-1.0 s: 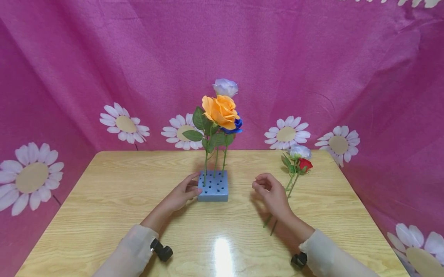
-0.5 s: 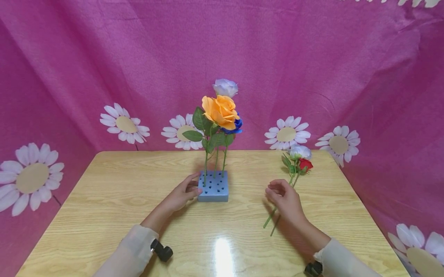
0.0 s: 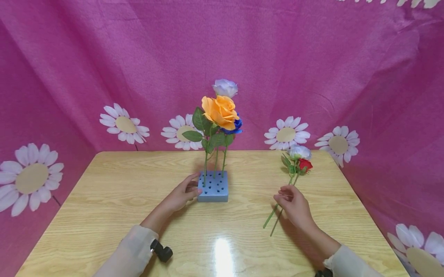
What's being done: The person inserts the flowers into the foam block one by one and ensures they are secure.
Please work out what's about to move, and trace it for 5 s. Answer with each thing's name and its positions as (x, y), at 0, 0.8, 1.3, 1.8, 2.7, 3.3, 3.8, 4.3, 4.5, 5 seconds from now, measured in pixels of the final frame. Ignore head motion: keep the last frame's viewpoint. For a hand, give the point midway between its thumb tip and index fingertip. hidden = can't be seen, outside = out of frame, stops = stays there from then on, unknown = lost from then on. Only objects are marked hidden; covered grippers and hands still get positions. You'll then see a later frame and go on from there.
right hand: (277, 190) (284, 193) (281, 195) (281, 195) (285, 193) (283, 182) (275, 184) (273, 186) (272, 186) (268, 189)

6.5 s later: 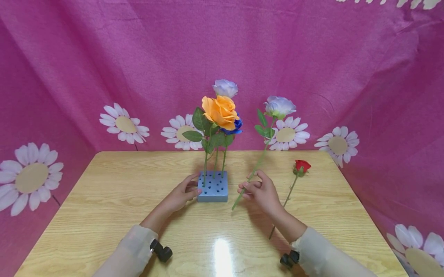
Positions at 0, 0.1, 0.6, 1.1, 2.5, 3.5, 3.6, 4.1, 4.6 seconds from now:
pale lavender rose with leaves: (268, 141) (267, 139) (261, 133) (252, 130) (236, 126) (227, 127) (225, 130) (223, 135) (225, 136)
right hand: (248, 179) (246, 178) (240, 176) (235, 172) (221, 167) (215, 166) (215, 168) (213, 173) (213, 173)

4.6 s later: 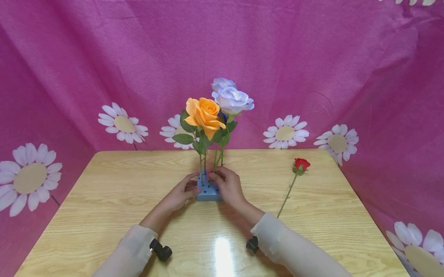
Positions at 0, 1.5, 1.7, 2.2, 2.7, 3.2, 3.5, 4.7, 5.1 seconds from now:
right hand: (213, 172) (254, 181) (262, 184) (281, 191) (287, 197) (284, 198) (284, 198) (290, 193) (286, 191)

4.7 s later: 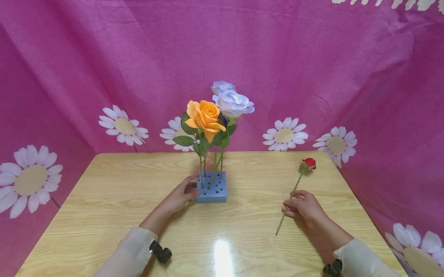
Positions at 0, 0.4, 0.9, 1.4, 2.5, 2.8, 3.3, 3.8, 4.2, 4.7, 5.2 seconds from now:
red rose: (296, 185) (293, 183) (287, 175) (280, 171) (260, 157) (254, 151) (249, 145) (240, 140) (239, 141) (234, 147) (233, 147)
right hand: (290, 194) (285, 193) (280, 187) (274, 183) (254, 171) (248, 168) (241, 166) (234, 164) (232, 162) (228, 168) (226, 173)

